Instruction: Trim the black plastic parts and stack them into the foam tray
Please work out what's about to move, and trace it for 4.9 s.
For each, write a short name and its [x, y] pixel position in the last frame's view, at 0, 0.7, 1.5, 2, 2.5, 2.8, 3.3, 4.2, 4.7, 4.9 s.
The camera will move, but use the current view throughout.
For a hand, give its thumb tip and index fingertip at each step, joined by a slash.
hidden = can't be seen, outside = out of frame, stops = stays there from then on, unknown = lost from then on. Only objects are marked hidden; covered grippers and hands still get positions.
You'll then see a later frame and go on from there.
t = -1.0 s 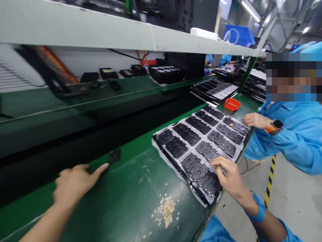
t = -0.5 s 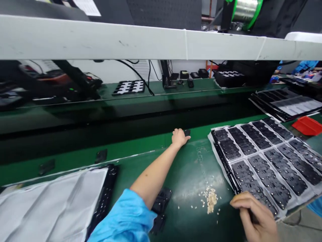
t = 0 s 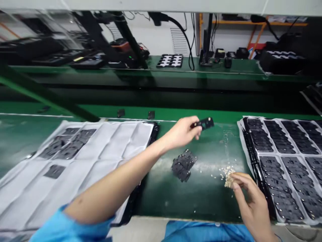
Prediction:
black plastic plate: [203, 124] [211, 184] [210, 185] [210, 179] [209, 179] [208, 181] [206, 181] [208, 182] stops
left hand: [203, 129]/[202, 133] [203, 184]/[199, 197] [207, 189]/[207, 199] [207, 184]/[207, 196] [206, 183]/[205, 195] [202, 181]/[203, 196] [198, 179]/[198, 196] [200, 179]/[200, 193] [202, 184]/[203, 191] [202, 189]/[205, 194]
right hand: [236, 184]/[231, 177] [215, 180]/[207, 182] [216, 179]/[208, 185] [217, 176]/[209, 182] [215, 184]/[209, 183] [215, 177]/[209, 185] [213, 183]/[205, 185] [216, 179]/[207, 188] [216, 185]/[208, 185] [216, 186]/[208, 188]

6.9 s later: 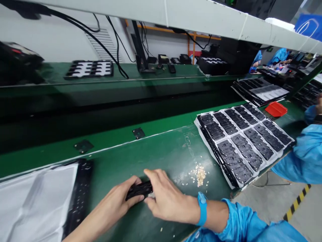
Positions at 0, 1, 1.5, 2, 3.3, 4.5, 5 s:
stack of black plastic plates: [140, 190] [146, 182] stops
black plastic plate: [84, 146] [84, 146] [84, 146] [84, 146] [84, 146] [126, 141] [134, 130]
left hand: [143, 192]/[141, 190] [204, 123]/[204, 121] [205, 122]/[205, 120] [213, 126]/[212, 118] [233, 158]/[234, 139] [131, 126]/[127, 122] [134, 132]/[131, 129]
right hand: [148, 201]/[142, 173] [182, 197]/[173, 189] unknown

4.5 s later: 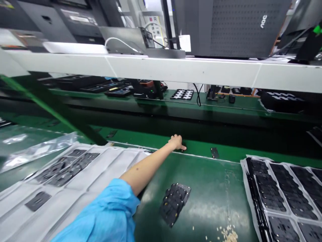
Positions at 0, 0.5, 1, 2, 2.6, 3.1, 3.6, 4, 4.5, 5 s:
black plastic plate: [180, 148] [184, 146] [147, 226] [172, 237] outside outside outside outside outside outside
left hand: [189, 140]/[188, 136] [190, 148]/[189, 144] [145, 227]/[147, 229] [169, 240]/outside outside outside outside outside outside outside

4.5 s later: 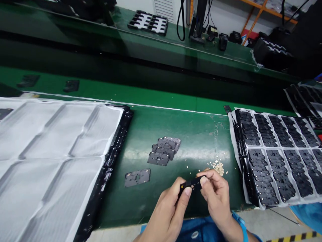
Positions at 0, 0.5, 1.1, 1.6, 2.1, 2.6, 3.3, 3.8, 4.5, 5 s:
black plastic plate: [193, 185] [191, 185] [189, 190] [187, 193] [185, 192] [180, 191] [160, 157] hidden hidden hidden
black plastic plate: [137, 177] [137, 177] [137, 177] [137, 177] [137, 177] [137, 177] [137, 177] [137, 177] [136, 180] [154, 176]
left hand: [189, 188]/[187, 204] [186, 185]/[182, 202] [180, 187]/[179, 204] [179, 183]/[175, 207] [180, 187]/[173, 207] [174, 186]/[168, 210] [153, 160]/[157, 153] [157, 157]/[158, 140] [131, 182]/[135, 167] [149, 182]/[152, 183]
right hand: [202, 176]/[195, 179] [200, 177]/[194, 180] [197, 185]/[192, 185] [197, 192]/[190, 190] [193, 182]/[188, 183] [187, 178]/[184, 185] [168, 173]/[166, 154] [169, 161]/[167, 143] [174, 163]/[172, 148] [169, 180]/[166, 167]

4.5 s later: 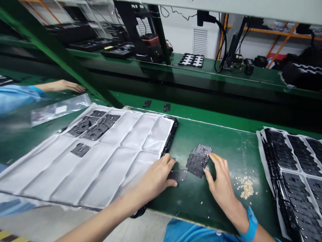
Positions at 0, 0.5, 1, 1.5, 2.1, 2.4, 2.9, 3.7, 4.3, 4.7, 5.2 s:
black plastic plate: [178, 175] [193, 174] [216, 176] [230, 177] [239, 175] [240, 177] [240, 176] [241, 176] [260, 174] [266, 175] [271, 175]
left hand: [173, 177]/[177, 165] [189, 178]/[191, 180] [214, 181]/[210, 193] [224, 183]/[220, 194] [232, 175]/[228, 189] [228, 170]/[225, 186] [228, 173]/[226, 186] [230, 176]/[230, 186] [201, 195]/[207, 179] [241, 207]/[235, 177] [236, 188]/[234, 165]
right hand: [207, 168]/[207, 154] [204, 180]/[202, 169] [222, 173]/[213, 174] [234, 174]/[224, 178] [242, 178]/[234, 177] [243, 178]/[236, 184] [243, 177]/[237, 183] [246, 177]/[240, 185] [265, 178]/[259, 179] [271, 181]/[266, 185] [278, 181]/[271, 185]

